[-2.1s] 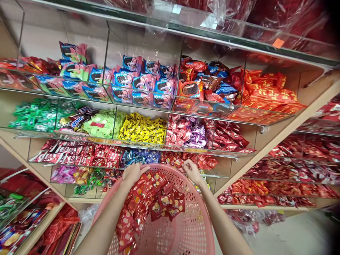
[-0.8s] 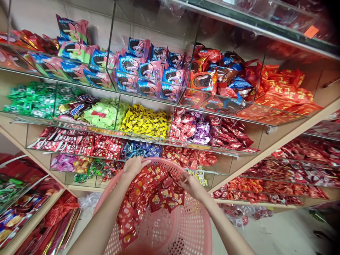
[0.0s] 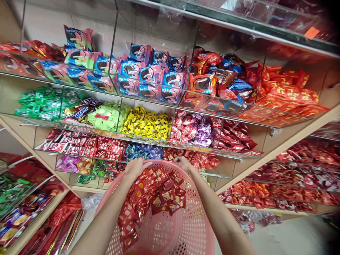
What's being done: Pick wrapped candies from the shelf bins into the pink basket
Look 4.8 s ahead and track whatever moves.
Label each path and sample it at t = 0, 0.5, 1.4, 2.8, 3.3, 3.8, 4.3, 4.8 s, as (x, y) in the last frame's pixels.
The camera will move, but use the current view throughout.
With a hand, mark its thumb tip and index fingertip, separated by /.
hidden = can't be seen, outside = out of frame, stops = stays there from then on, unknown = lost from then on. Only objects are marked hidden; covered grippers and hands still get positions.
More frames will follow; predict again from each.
red wrapped candy: (174, 159) (183, 161) (176, 183) hidden hidden hidden hidden hidden
right hand: (171, 159)/(172, 159) (184, 160)/(186, 161) (178, 181)/(181, 183) (183, 162)/(184, 165) unknown

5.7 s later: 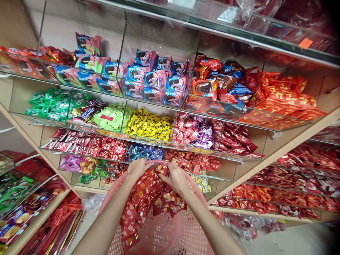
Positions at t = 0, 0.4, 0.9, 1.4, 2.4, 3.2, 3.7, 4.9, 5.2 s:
red wrapped candy: hidden hidden hidden hidden (179, 157) (182, 188) hidden hidden hidden
right hand: (161, 173)/(165, 168) (155, 177)/(164, 172) (156, 178)/(165, 172) (157, 179)/(167, 172) (176, 164)/(176, 158) (183, 192)/(181, 184) unknown

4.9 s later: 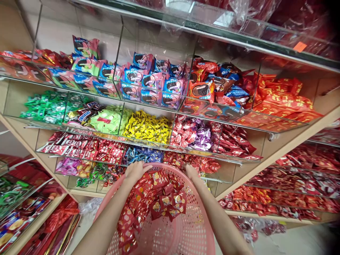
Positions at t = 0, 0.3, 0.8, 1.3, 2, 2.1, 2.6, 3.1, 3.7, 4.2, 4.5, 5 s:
red wrapped candy: hidden (185, 168) (198, 166) (169, 194) (161, 202) (161, 201) (164, 200) hidden hidden hidden hidden hidden
red wrapped candy: hidden hidden hidden hidden hidden hidden hidden hidden hidden hidden (188, 167) (182, 196)
right hand: (184, 171)/(183, 171) (185, 168)/(184, 171) (196, 162)/(195, 164) (172, 194)/(173, 191) (165, 200)/(163, 200) (166, 204)/(163, 200) (167, 203)/(165, 198) (180, 173)/(183, 176) (178, 166)/(181, 169) unknown

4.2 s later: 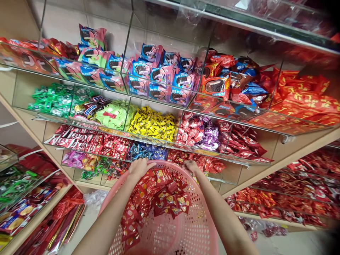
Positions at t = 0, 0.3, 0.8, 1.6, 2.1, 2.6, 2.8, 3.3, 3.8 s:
red wrapped candy: hidden (192, 166) (186, 195) (183, 196) (176, 201) (176, 206) (176, 207) hidden hidden

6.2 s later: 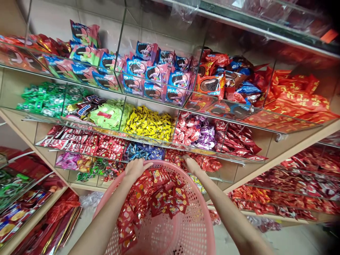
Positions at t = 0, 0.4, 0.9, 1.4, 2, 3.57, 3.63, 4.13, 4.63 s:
red wrapped candy: hidden hidden (179, 160) (176, 170) (170, 176) hidden hidden hidden hidden
right hand: (186, 163)/(182, 159) (184, 163)/(178, 158) (184, 164)/(180, 157) (179, 174)/(180, 167) (173, 177)/(176, 172) (187, 166)/(186, 162) (187, 166)/(185, 161) (186, 168)/(187, 165) (187, 169)/(188, 167)

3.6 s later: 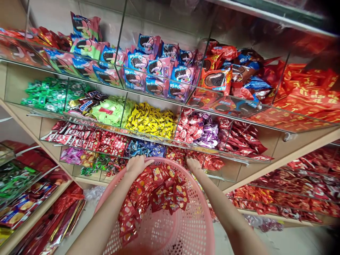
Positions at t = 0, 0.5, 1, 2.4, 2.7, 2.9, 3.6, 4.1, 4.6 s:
red wrapped candy: hidden (188, 164) (189, 166) (178, 188) (180, 188) (179, 187) hidden hidden hidden
right hand: (189, 164)/(187, 159) (187, 166)/(188, 163) (188, 167)/(190, 165) (182, 194)/(179, 185) (183, 191)/(182, 189) (183, 192)/(180, 187) (181, 170)/(187, 172) (184, 163)/(185, 164) (190, 164)/(189, 161)

